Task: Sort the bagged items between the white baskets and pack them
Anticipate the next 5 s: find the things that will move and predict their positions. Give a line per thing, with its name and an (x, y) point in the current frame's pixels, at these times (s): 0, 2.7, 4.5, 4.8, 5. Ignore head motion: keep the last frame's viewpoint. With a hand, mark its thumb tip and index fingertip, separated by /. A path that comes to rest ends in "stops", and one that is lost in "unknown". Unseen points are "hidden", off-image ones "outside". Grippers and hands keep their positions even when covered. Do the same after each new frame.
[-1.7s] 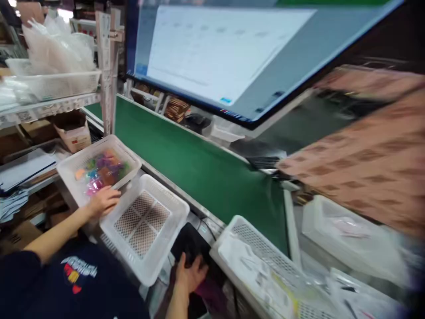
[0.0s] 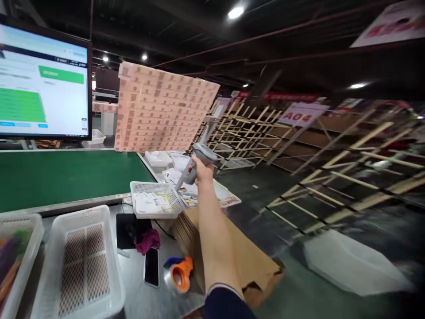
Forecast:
gray barcode scanner: (203, 155) (84, 262) hidden hidden hidden
right hand: (190, 154)/(190, 159) (71, 278)/(78, 265) (107, 251)/(114, 240) (76, 291)/(78, 283) (79, 292)/(84, 283)

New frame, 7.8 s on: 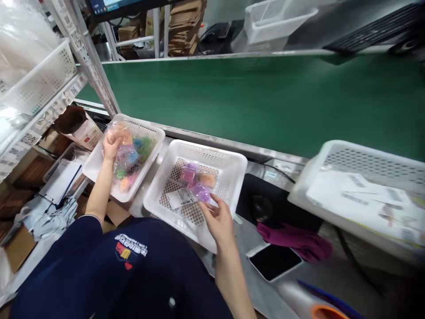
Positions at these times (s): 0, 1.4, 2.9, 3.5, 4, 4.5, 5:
bag of purple and magenta toys: (195, 184) (187, 174) stops
bag of lilac and peach toys: (118, 137) (201, 197) (197, 191) (197, 191) (197, 191) hidden hidden
bag of blue and green toys: hidden (141, 146) (138, 140) (131, 129) (228, 187) (198, 187) (198, 187)
bag of yellow and blue toys: hidden hidden hidden (126, 135) (157, 191) (166, 218) (164, 209)
left hand: (126, 134)/(118, 133) (172, 208)/(175, 191) (137, 142)/(139, 136) (137, 135)/(134, 132) (170, 194)/(170, 195) (169, 215)/(179, 226) (170, 200)/(179, 199)
right hand: (199, 200)/(206, 194) (200, 195)/(211, 188) (197, 207)/(227, 194) (177, 200)/(210, 175) (216, 194)/(230, 182) (173, 222)/(167, 206) (182, 200)/(186, 186)

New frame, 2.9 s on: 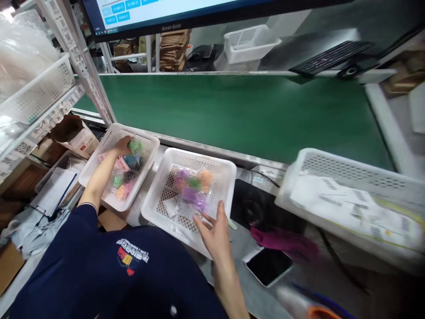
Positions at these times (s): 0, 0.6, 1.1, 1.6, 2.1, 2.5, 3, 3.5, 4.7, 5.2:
bag of blue and green toys: (135, 148) (129, 137) (222, 193) (195, 194) (195, 194) (195, 194) (195, 194) (195, 194) (195, 194) hidden
bag of yellow and blue toys: hidden (122, 143) (154, 199) (164, 226) (161, 216) (162, 214) (171, 211) stops
bag of pink toys: hidden hidden (127, 189) (127, 189) (127, 189) (127, 189) (123, 190) (126, 192) (180, 242) (232, 214)
left hand: (133, 150)/(135, 144) (134, 143)/(131, 140) (167, 201)/(167, 202) (167, 223)/(176, 234) (166, 207)/(176, 206) (167, 196)/(177, 209) (135, 184)/(127, 171) (132, 195)/(132, 185) unknown
right hand: (193, 213)/(220, 200) (175, 207)/(204, 181) (212, 200)/(223, 188) (172, 230)/(164, 214) (178, 207)/(182, 192) (172, 216)/(166, 209) (188, 216)/(202, 201) (188, 221)/(197, 205) (184, 240)/(199, 218) (227, 212)/(273, 208)

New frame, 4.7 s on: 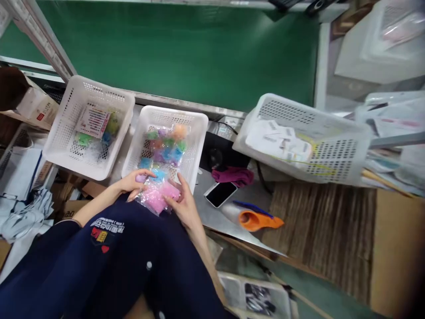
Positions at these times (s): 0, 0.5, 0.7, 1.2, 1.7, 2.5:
bag of pink toys: (160, 195) (204, 162) (157, 140) stops
bag of pink and blue toys: hidden (152, 177) (161, 172) (194, 151) (174, 137) (174, 137)
bag of light green toys: hidden hidden hidden (146, 180) (162, 161) (156, 158)
small bag with purple toy: hidden (137, 171) (136, 171) (135, 171) (132, 167) (175, 150)
right hand: (163, 193)/(175, 171) (201, 161)/(239, 149) (159, 170)/(175, 146) (183, 159)/(201, 142) (164, 162)/(166, 167) (170, 161)/(198, 146)

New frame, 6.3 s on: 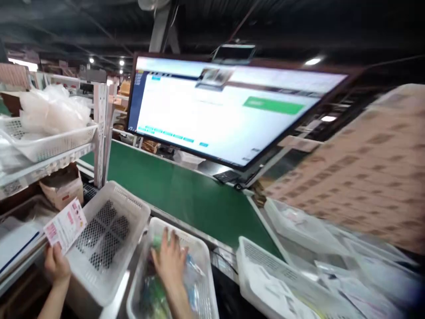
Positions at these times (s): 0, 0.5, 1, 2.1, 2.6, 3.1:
white plastic basket: (173, 275) (173, 275) (173, 275) (173, 275) (171, 281) (175, 200)
pink and white printed card: (66, 226) (58, 235) (161, 235) (159, 299) (156, 295) (170, 204)
flat brown cardboard box: hidden hidden hidden outside (217, 289) (202, 202)
left hand: (57, 241)/(59, 244) (50, 249)/(53, 247) (158, 265)/(153, 247) outside outside (179, 216)/(181, 221)
right hand: (150, 250)/(156, 228) (105, 295)/(105, 295) (206, 316)/(200, 297) outside (212, 313)/(203, 316) outside

